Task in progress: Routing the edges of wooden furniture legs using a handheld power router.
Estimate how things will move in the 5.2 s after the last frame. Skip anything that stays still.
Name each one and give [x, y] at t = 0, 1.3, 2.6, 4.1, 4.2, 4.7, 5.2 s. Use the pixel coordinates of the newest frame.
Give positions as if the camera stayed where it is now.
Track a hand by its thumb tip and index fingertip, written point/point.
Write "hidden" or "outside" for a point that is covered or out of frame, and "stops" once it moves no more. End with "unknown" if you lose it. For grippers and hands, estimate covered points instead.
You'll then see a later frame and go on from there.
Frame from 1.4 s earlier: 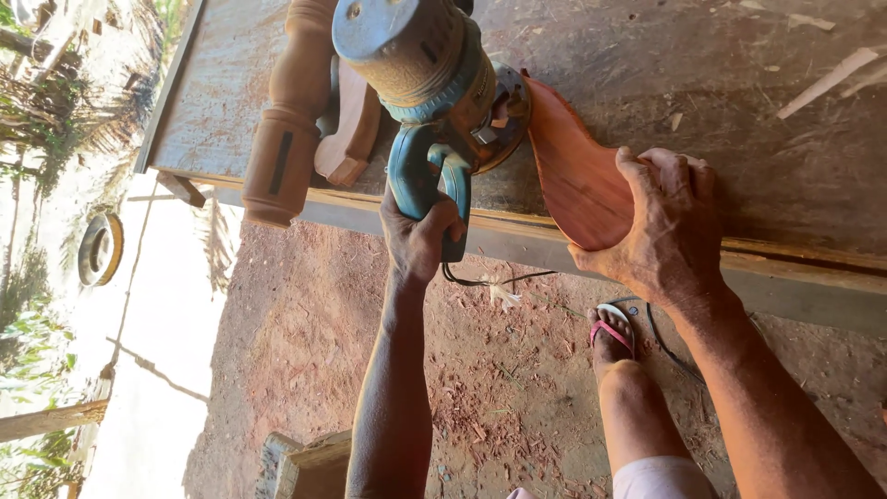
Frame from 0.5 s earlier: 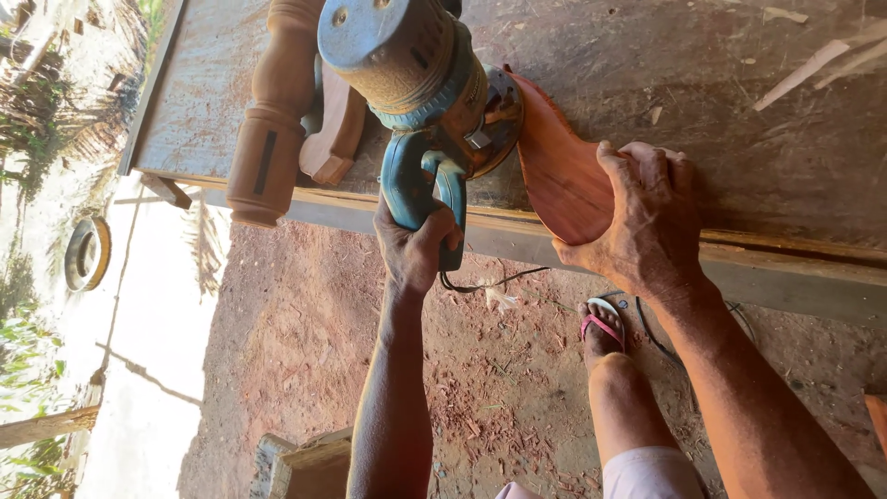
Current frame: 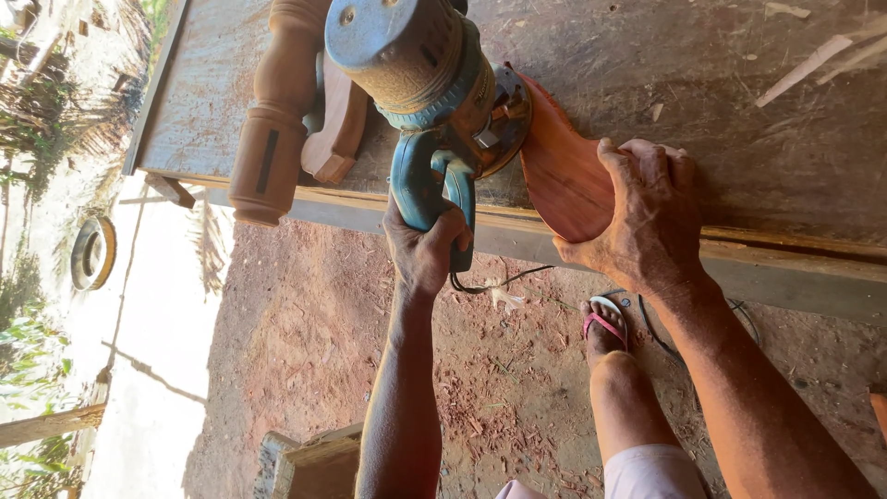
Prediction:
blue handheld power router: [427, 90] [452, 96] [499, 132] [438, 121] [435, 121] [447, 105] [468, 106]
curved reddish wooden furniture leg: [565, 169] [566, 178] [493, 99] [548, 111] [558, 115] [579, 105] [581, 158]
left hand: [453, 214]/[436, 157] [477, 217]/[459, 170] [555, 276]/[531, 235] [477, 269]/[450, 199] [474, 267]/[452, 200] [469, 242]/[457, 197] [477, 249]/[461, 172]
right hand: [560, 245]/[602, 144] [558, 246]/[599, 144] [586, 276]/[607, 173] [549, 238]/[598, 129] [544, 237]/[594, 134] [533, 246]/[618, 122] [574, 45]/[562, 14]

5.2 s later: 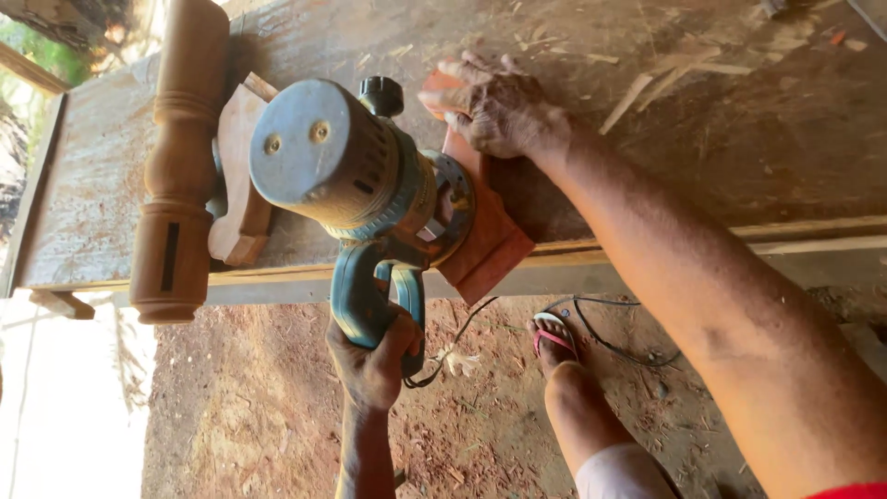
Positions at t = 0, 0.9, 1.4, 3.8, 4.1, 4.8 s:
blue handheld power router: [366, 194] [368, 189] [367, 189] [345, 213] [345, 216] [351, 232]
curved reddish wooden furniture leg: [482, 208] [491, 210] [492, 213] hidden [475, 171] [474, 171]
left hand: [403, 320]/[373, 252] [404, 316]/[393, 280] [406, 318]/[396, 281] [391, 340]/[376, 306] [391, 345]/[376, 312] [398, 354]/[385, 329]
right hand: [452, 117]/[436, 93] [432, 110]/[439, 74] [436, 91]/[437, 64] unknown

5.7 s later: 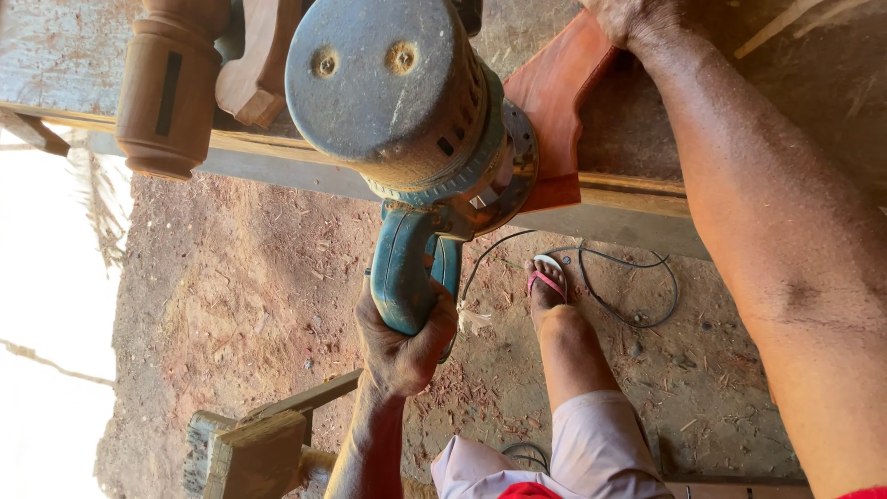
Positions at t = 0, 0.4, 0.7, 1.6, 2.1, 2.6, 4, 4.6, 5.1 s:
blue handheld power router: [413, 146] [416, 157] [413, 162] [408, 172] [392, 194] [296, 157] [331, 111] [330, 113] [319, 113]
curved reddish wooden furniture leg: [552, 104] [552, 105] [549, 103] [546, 95] [553, 95] [560, 94] [675, 203] [818, 209] [770, 215]
left hand: [444, 303]/[430, 265] [445, 312]/[436, 277] [443, 315]/[428, 280] [442, 322]/[428, 284] [423, 352]/[402, 300] [344, 305]/[316, 250] [336, 233]/[328, 185] [330, 233]/[323, 187] [322, 238]/[313, 189]
right hand: [551, 63]/[590, 27] [557, 70]/[599, 29] [560, 78]/[603, 32] [576, 102]/[627, 44] unknown

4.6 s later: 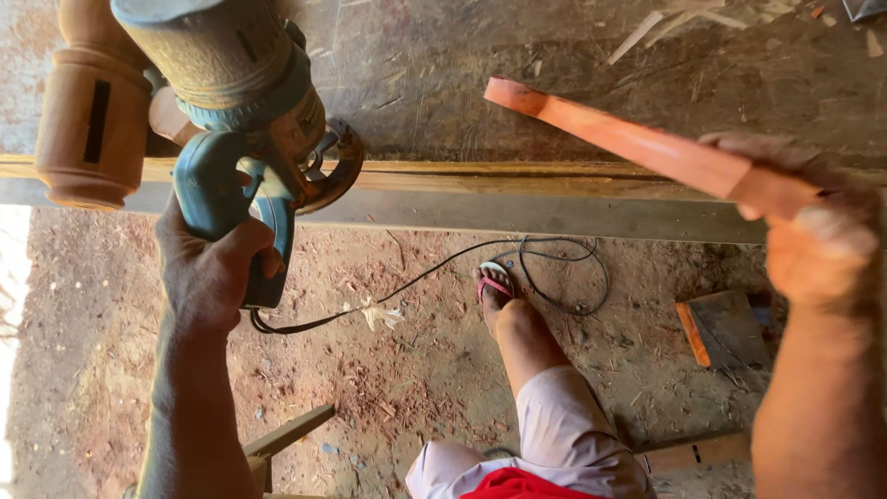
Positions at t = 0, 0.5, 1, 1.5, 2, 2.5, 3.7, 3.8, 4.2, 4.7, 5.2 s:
blue handheld power router: [249, 111] [238, 110] [234, 105] [238, 109] [232, 111] [232, 106] [235, 97] stops
curved reddish wooden furniture leg: [658, 150] [631, 164] [609, 175] [589, 185] [579, 141] [591, 129] [580, 128] [579, 130] stops
left hand: [261, 228]/[249, 184] [254, 232]/[239, 185] [251, 226]/[235, 178] [251, 223]/[236, 172] [246, 226]/[232, 177] [245, 224]/[233, 181] [248, 219]/[240, 179] stops

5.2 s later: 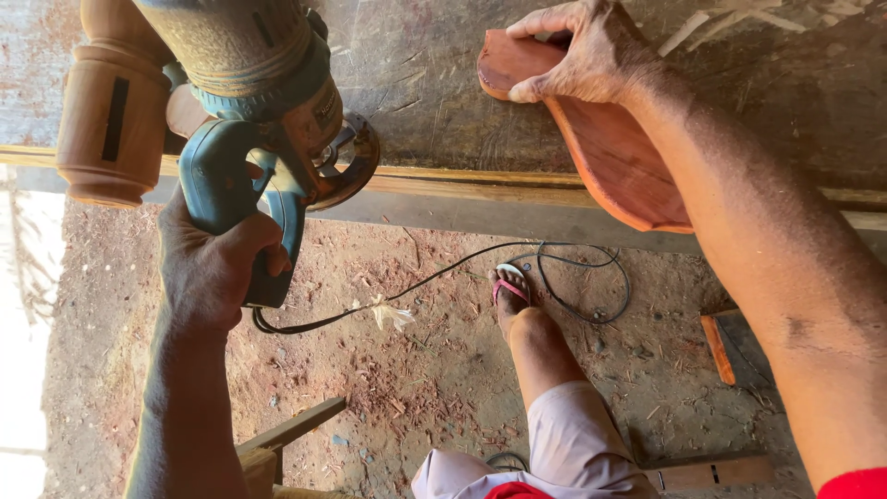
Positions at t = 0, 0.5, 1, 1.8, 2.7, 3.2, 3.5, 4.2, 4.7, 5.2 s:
blue handheld power router: [261, 100] [255, 102] [255, 123] [253, 134] [230, 115] [233, 102] [238, 98] [264, 101] [295, 120] [343, 40]
curved reddish wooden furniture leg: [607, 143] [597, 125] [622, 131] [617, 138] [708, 131] [698, 136] [653, 136] [583, 108] [567, 110] [571, 116]
left hand: [269, 225]/[261, 184] [266, 220]/[257, 175] [262, 216]/[253, 166] [259, 221]/[247, 161] [235, 218]/[232, 169] [243, 213]/[235, 167] [246, 215]/[238, 162] [289, 216]/[266, 174] [337, 240]/[311, 196] [390, 180]/[365, 138]
right hand: [519, 102]/[516, 31] [588, 220]/[631, 86] [703, 215]/[716, 104] [651, 228]/[645, 113] [702, 147]/[693, 120] [720, 132]/[694, 120] [689, 103]/[654, 89] [594, 172]/[631, 62] [578, 165]/[598, 66] [576, 179]/[595, 78]

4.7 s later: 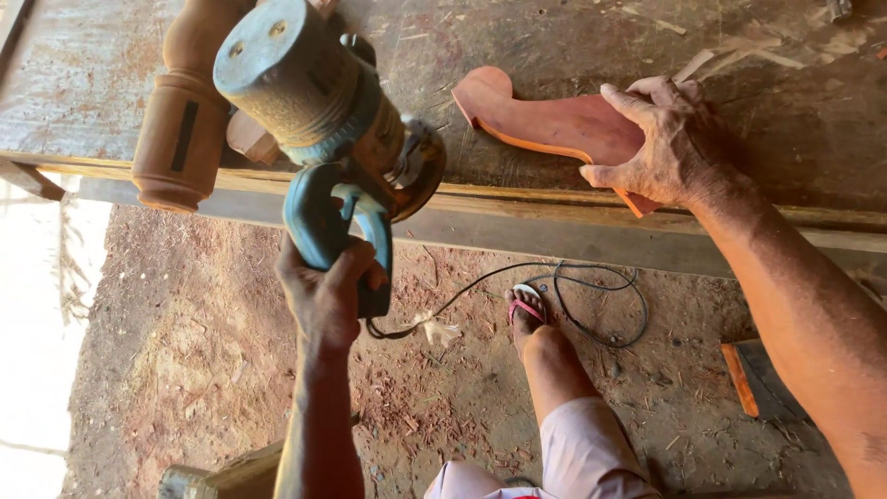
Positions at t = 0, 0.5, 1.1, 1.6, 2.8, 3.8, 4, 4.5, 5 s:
blue handheld power router: [333, 136] [377, 68] [408, 51] [405, 46] [419, 60] [418, 61] [416, 58] [418, 53] [421, 42]
curved reddish wooden furniture leg: [582, 130] [585, 136] [581, 152] [580, 157] [606, 146] [603, 146] [603, 145] [596, 146] [592, 147]
left hand: [364, 242]/[342, 202] [413, 190]/[392, 153] [429, 179]/[415, 160] [428, 176]/[412, 130] [435, 191]/[422, 150] [440, 193]/[426, 151] [441, 190]/[427, 152] [438, 188]/[427, 139] [438, 180]/[430, 139]
right hand: [592, 182]/[612, 90] [589, 194]/[608, 101] [584, 215]/[608, 114] [581, 225]/[610, 120] [615, 207]/[658, 105] [616, 205]/[663, 100] [612, 204]/[659, 99] [605, 207]/[652, 107] [600, 204]/[658, 106]

